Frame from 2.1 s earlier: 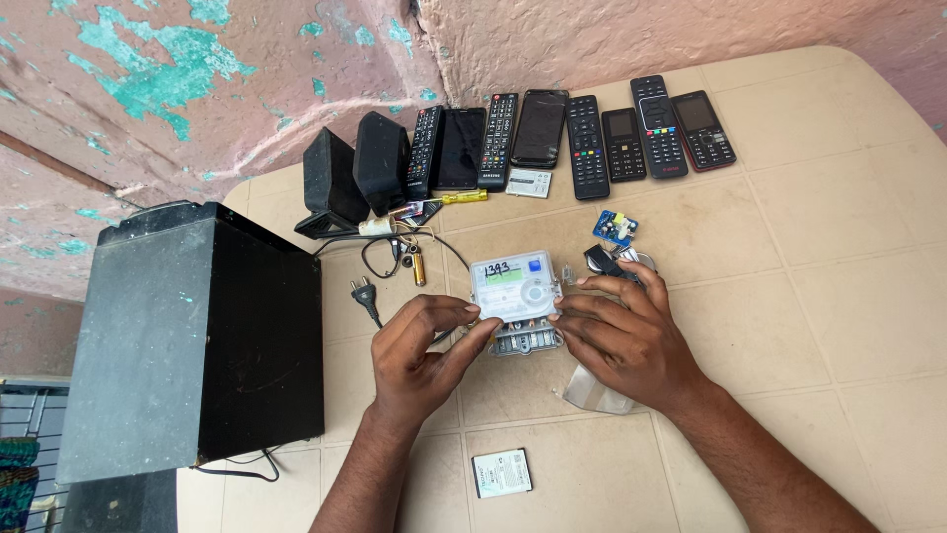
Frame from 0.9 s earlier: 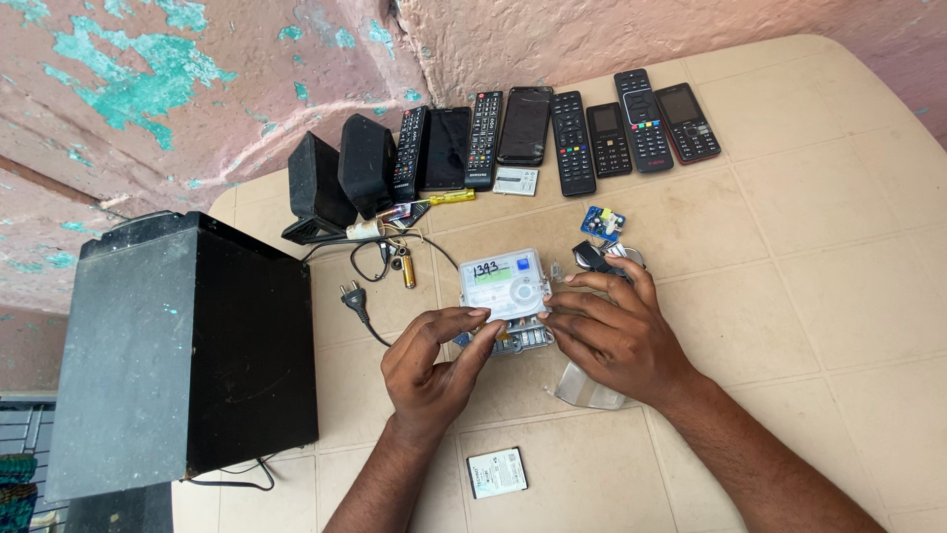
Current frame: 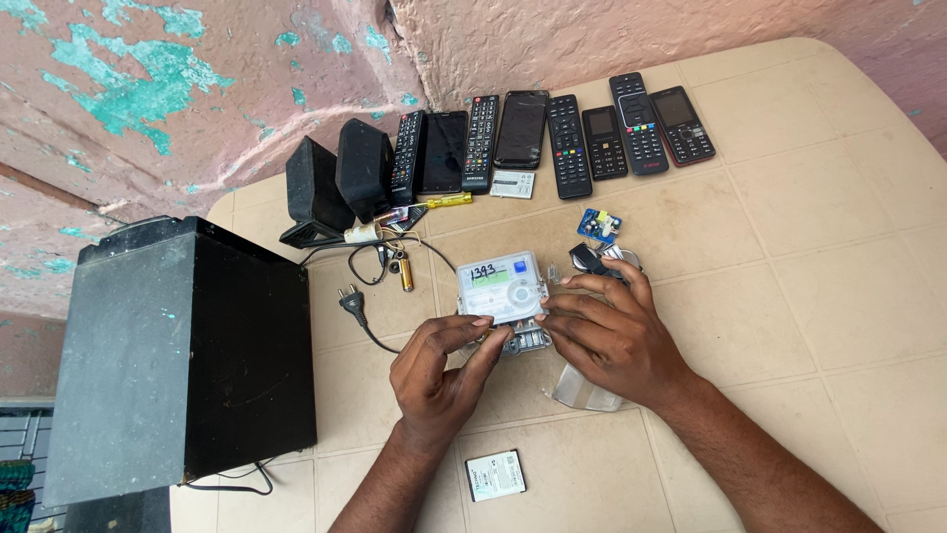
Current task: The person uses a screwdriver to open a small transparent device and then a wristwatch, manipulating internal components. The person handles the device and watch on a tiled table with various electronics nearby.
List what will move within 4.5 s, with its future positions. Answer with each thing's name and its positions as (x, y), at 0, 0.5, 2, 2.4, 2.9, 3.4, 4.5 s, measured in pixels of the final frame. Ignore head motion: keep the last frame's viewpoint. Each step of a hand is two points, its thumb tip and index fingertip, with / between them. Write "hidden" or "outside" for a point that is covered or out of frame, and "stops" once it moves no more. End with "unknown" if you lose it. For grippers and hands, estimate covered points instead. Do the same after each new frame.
yellow-handled screwdriver: (500, 330) (505, 329) (508, 334) (509, 334) (509, 334) (510, 332) (517, 341)
left hand: (507, 338)/(480, 331) (511, 340)/(495, 326) (498, 336)/(498, 322) (500, 336)/(502, 324) (499, 338)/(503, 327) (502, 338)/(506, 326) (522, 353)/(516, 335)

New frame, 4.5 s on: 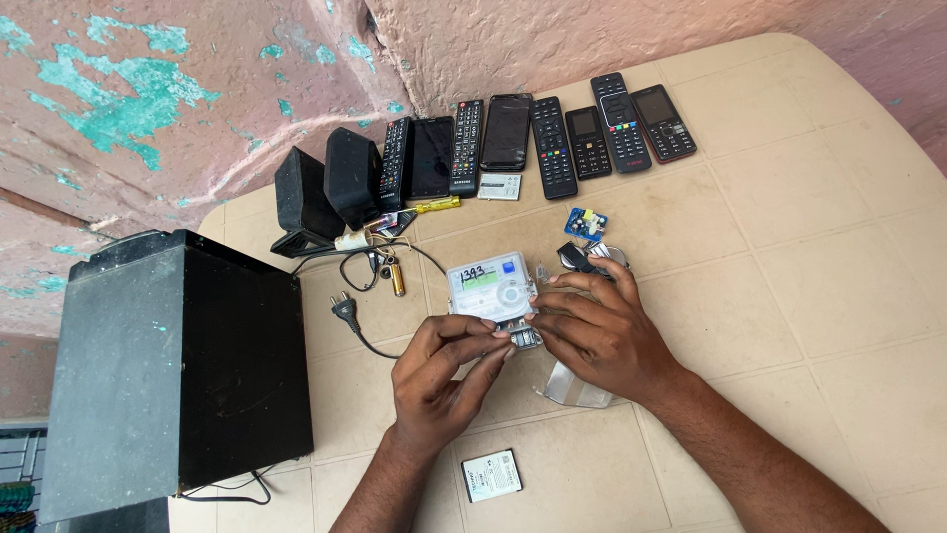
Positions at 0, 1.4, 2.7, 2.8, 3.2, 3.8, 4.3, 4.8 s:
right hand: (538, 337)/(533, 323) (539, 338)/(534, 324) (540, 338)/(535, 324) (540, 341)/(535, 324) (559, 328)/(538, 324) stops

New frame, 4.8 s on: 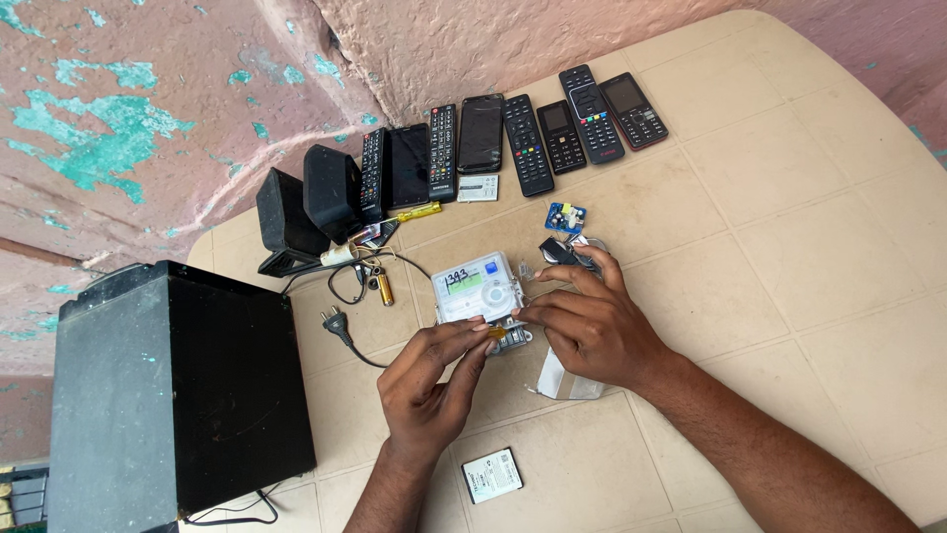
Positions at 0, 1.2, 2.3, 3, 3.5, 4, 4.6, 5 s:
transparent electric meter: (478, 296) (463, 310) (450, 306) (442, 307) (441, 307) (449, 305) (455, 302) (463, 300)
yellow-handled screwdriver: (496, 333) (415, 352) stops
clear plastic terminal cover: (568, 379) (513, 384) (502, 363) stops
left hand: (487, 347)/(482, 331) (447, 399)/(437, 374) (436, 364)/(433, 364) (438, 358)/(430, 350) (439, 359)/(428, 350) (440, 358)/(434, 349) (444, 360)/(433, 346) (449, 359)/(432, 344)
right hand: (545, 319)/(522, 319) (538, 334)/(542, 335) (525, 333)/(530, 298) (496, 347)/(480, 314) (506, 336)/(507, 302) (511, 336)/(514, 301) (518, 329)/(515, 296) (521, 336)/(522, 304)

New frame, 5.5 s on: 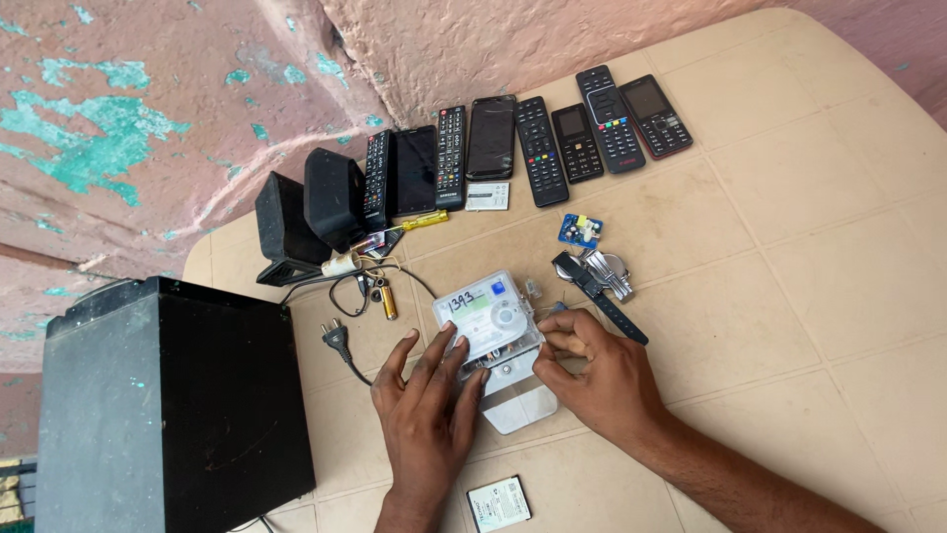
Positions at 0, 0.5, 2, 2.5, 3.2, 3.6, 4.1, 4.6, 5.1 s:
transparent electric meter: (485, 321) (492, 321) (497, 345) (498, 340) (494, 339) (496, 339) (497, 339) (495, 339) (493, 352)
clear plastic terminal cover: (516, 395) (523, 394) (550, 398) (550, 391) (551, 383) (548, 382) (550, 381) (550, 386) (550, 394)
left hand: (480, 381)/(464, 344) (481, 381)/(467, 347) (532, 375)/(462, 290) (531, 368)/(461, 287) (535, 361)/(458, 291) (531, 359)/(459, 289) (531, 361)/(459, 289) (530, 364)/(457, 292) (468, 369)/(427, 319)
right hand: (543, 359)/(553, 327) (543, 356)/(567, 338) (549, 344)/(560, 323) (555, 338)/(549, 323) (554, 333)/(555, 317) (550, 327)/(552, 315) (550, 327)/(550, 317) (550, 335)/(544, 323) (553, 342)/(549, 329)

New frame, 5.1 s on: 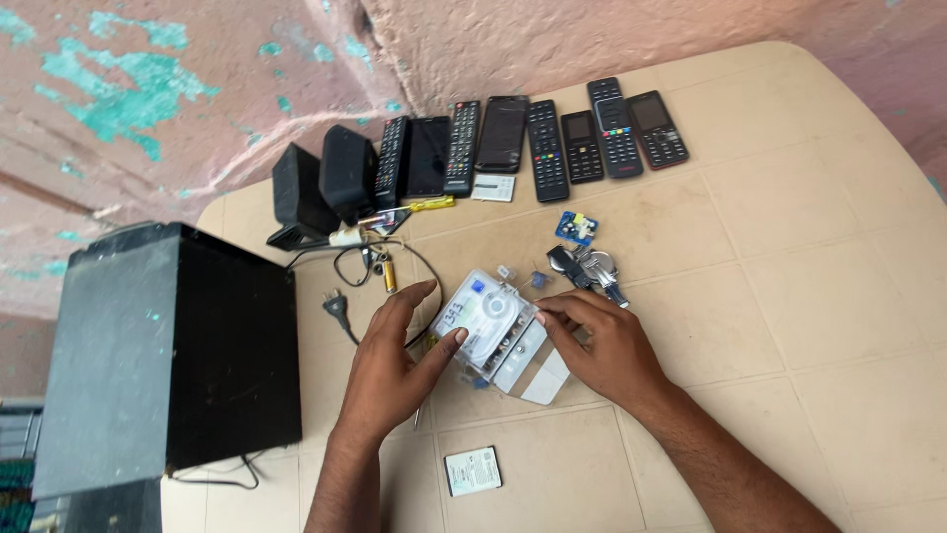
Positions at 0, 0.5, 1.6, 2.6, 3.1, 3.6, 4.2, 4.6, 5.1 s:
transparent electric meter: (487, 323) (483, 300) stops
yellow-handled screwdriver: (429, 342) hidden (426, 307) (443, 328) (440, 330) (438, 330) (448, 327) (461, 335) (491, 347)
clear plastic terminal cover: (536, 367) (509, 359) (494, 363) stops
left hand: (461, 335)/(428, 285) (454, 377)/(430, 328) (443, 323)/(406, 282) (451, 340)/(417, 305) (450, 342)/(418, 303) (450, 337)/(416, 300) (463, 331)/(427, 303) (464, 343)/(449, 320) (488, 362)/(486, 354)
right hand: (544, 320)/(541, 308) (537, 320)/(548, 319) (524, 340)/(528, 312) stops

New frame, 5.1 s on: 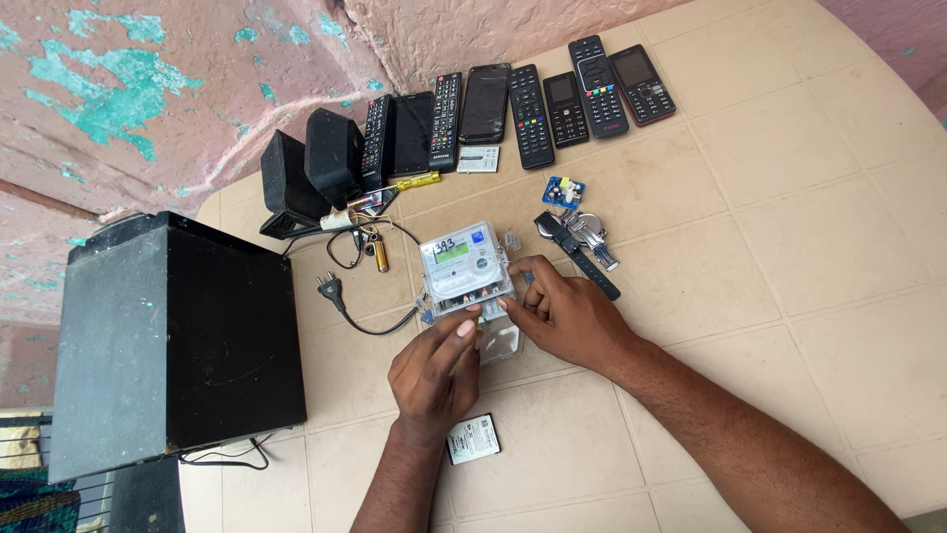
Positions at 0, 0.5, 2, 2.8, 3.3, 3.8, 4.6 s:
yellow-handled screwdriver: (475, 315) (434, 306) (453, 302) (455, 306) (453, 302) (453, 298) (526, 357)
left hand: (475, 332)/(468, 321) (431, 312)/(410, 290) (445, 311)/(436, 296) (451, 305)/(443, 293) (463, 305)/(447, 294) (469, 307)/(447, 284) (449, 305)/(454, 289)
right hand: (507, 309)/(517, 270) (511, 312)/(515, 275) (503, 327)/(500, 302) (503, 329)/(500, 302) (501, 331)/(500, 304) (502, 328)/(499, 303) (510, 335)/(500, 301)

